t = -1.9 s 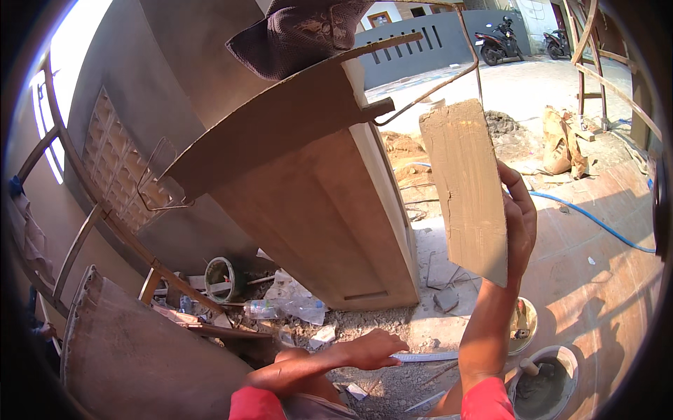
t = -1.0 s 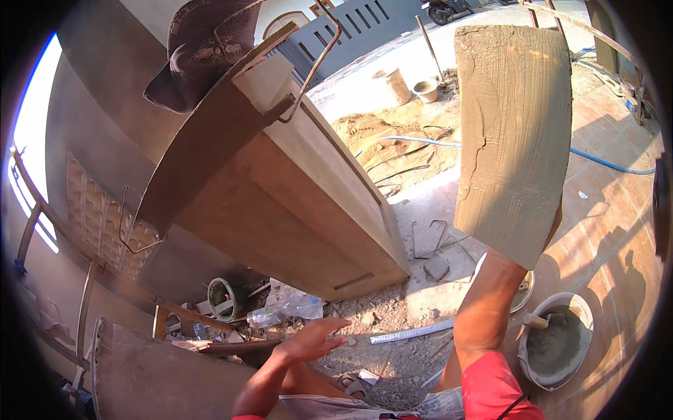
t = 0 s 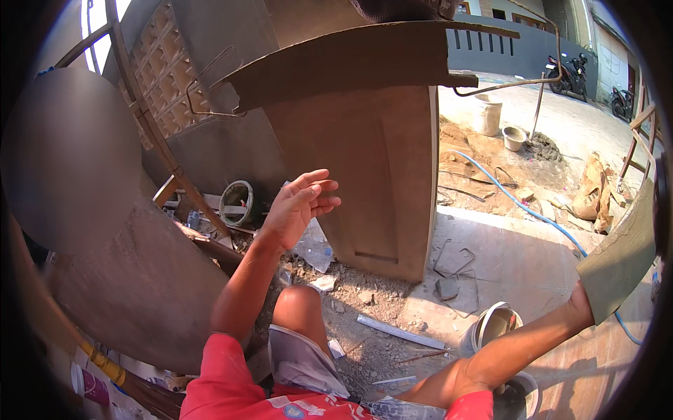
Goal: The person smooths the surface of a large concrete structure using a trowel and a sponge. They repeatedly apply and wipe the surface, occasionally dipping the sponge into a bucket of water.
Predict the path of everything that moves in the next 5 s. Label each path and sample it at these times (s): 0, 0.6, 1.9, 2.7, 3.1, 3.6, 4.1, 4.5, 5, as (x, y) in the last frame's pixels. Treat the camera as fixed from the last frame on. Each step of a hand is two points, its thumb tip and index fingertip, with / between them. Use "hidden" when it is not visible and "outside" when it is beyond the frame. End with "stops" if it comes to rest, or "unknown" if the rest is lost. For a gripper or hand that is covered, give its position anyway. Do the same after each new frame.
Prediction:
cement-coated rectangular trowel: (623, 257) (607, 221) (611, 235) (607, 230) (612, 238) (582, 247) (383, 75) (356, 64) (334, 69)
left hand: (316, 186)/(327, 174) (331, 108)/(339, 99) (329, 108)/(334, 98) (313, 110)/(311, 100) (322, 127)/(323, 111) (399, 236)/(416, 222) (373, 291)/(386, 282) (271, 349)/(287, 343) (231, 340)/(241, 336)
right hand: (614, 276)/(619, 262) (609, 249)/(613, 234) (606, 261)/(611, 247) (610, 259)/(615, 244) (606, 269)/(613, 255) (571, 251)/(570, 225) (417, 43)/(408, 61) (383, 46)/(371, 53) (353, 50)/(342, 64)

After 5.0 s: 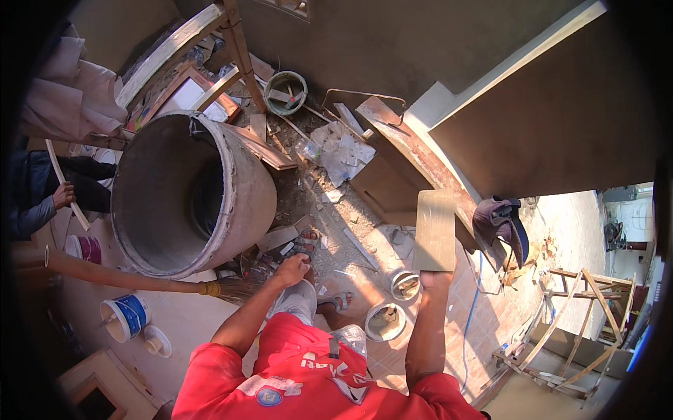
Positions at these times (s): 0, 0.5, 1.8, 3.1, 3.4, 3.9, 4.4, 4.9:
cement-coated rectangular trowel: (435, 231) (389, 296) (411, 336) (410, 304) (411, 303) (415, 327) (417, 345) (422, 339)
left hand: (306, 267)/(305, 258) (277, 311)/(279, 310) (269, 306)/(267, 298) (289, 317)/(289, 317) (288, 312)/(287, 313) (275, 312)/(277, 310) (267, 295)/(268, 293) (272, 304)/(273, 303)
right hand: (446, 241)/(440, 230) (403, 296)/(398, 290) (419, 340)/(416, 331) (421, 308)/(417, 299) (422, 305)/(418, 297) (426, 329)/(424, 321) (427, 350)/(425, 342) (431, 344)/(429, 337)

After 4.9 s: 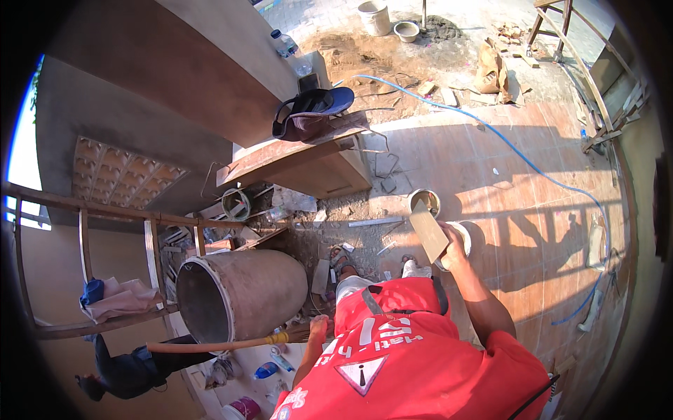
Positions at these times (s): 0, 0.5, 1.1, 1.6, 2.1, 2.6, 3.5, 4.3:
cement-coated rectangular trowel: (429, 232) (437, 228) (433, 226) (457, 247) (462, 297) (537, 295) (571, 227) (563, 127)
left hand: (327, 316)/(329, 316) (330, 306)/(332, 306) (322, 293)/(325, 294) (305, 242)/(308, 242) (341, 213)/(342, 214) (396, 259)/(396, 259) (487, 203)/(482, 205) (503, 210)/(501, 211)
right hand: (441, 226)/(435, 223) (449, 223)/(445, 219) (446, 220)/(441, 215) (471, 250)/(466, 242) (475, 304)/(474, 297) (545, 298)/(544, 292) (580, 225)/(575, 222) (569, 123)/(563, 122)

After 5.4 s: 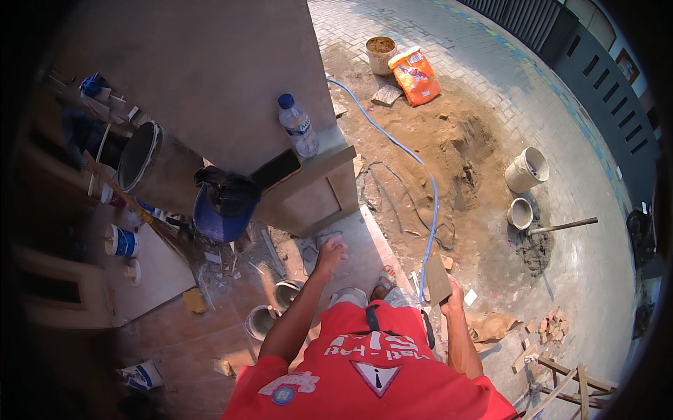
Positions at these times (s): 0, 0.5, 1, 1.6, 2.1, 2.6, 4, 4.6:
cement-coated rectangular trowel: (437, 279) (428, 242) (415, 268) (418, 267) (370, 252) (350, 235) (325, 234) (313, 235)
left hand: (344, 247)/(341, 238) (321, 212)/(334, 188) (307, 177)/(329, 155) (306, 210)/(318, 183) (354, 288)/(348, 280) (350, 246)/(348, 236) (328, 243)/(324, 230) (316, 243)/(313, 230)
right hand: (448, 279)/(443, 273) (440, 243)/(436, 237) (427, 271)/(423, 264) (429, 267)/(425, 263) (378, 247)/(373, 245) (360, 228)/(348, 229) (326, 249)/(314, 246) (308, 247)/(306, 251)

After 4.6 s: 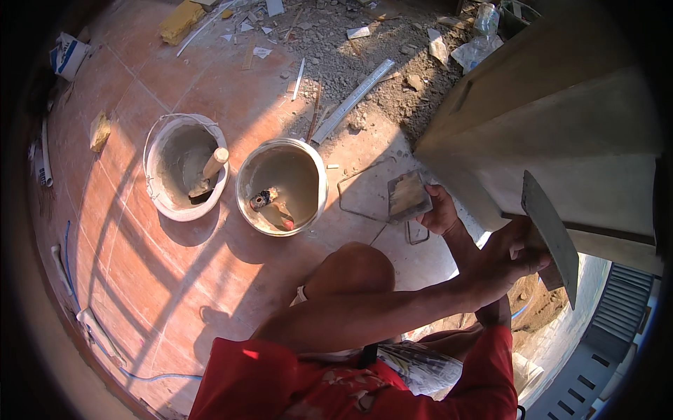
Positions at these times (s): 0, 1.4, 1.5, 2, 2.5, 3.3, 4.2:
cement-coated rectangular trowel: (551, 237) (565, 271) (573, 273) (587, 302) (592, 307) (573, 336) (546, 267)
gray square sponge: (408, 195) (397, 192) (388, 186) (279, 178) (290, 173) (304, 185) hidden
left hand: (545, 263)/(545, 224) (556, 292)/(562, 266) (560, 304)/(572, 269) (563, 336)/(590, 286) (562, 341)/(589, 285) (545, 372)/(568, 331) (528, 289)/(544, 257)
right hand: (426, 186)/(403, 177) (424, 195)/(393, 179) (410, 207)/(387, 168) (295, 187)/(285, 163) (303, 187)/(296, 166) (323, 175)/(309, 168) unknown

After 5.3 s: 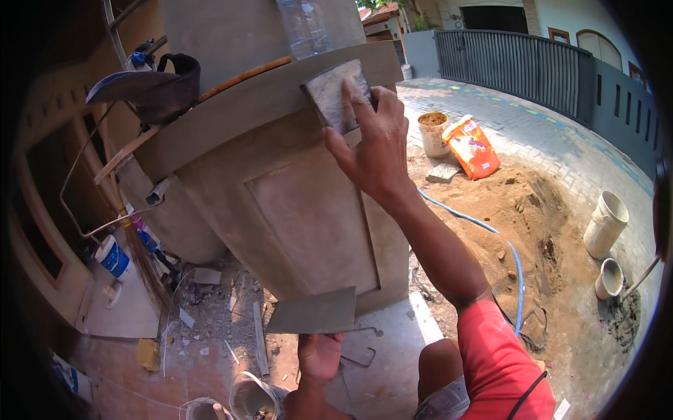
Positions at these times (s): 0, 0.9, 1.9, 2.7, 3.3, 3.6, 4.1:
cement-coated rectangular trowel: (314, 313) (322, 310) (326, 312) (335, 309) (321, 316) (317, 312) (299, 307)
gray square sponge: (339, 98) (327, 105) (369, 97) (326, 111) (330, 84) (283, 101) (382, 115)
left hand: (311, 329)/(318, 310) (318, 329)/(325, 312) (320, 328)/(328, 312) (329, 328)/(335, 311) (317, 333)/(325, 313) (314, 331)/(322, 311) (297, 325)/(298, 320)
right hand: (332, 132)/(352, 80) (330, 130)/(346, 81) (356, 125)/(373, 83) (323, 137)/(333, 94) (317, 112)/(331, 67) (275, 138)/(275, 91) (388, 129)/(399, 108)

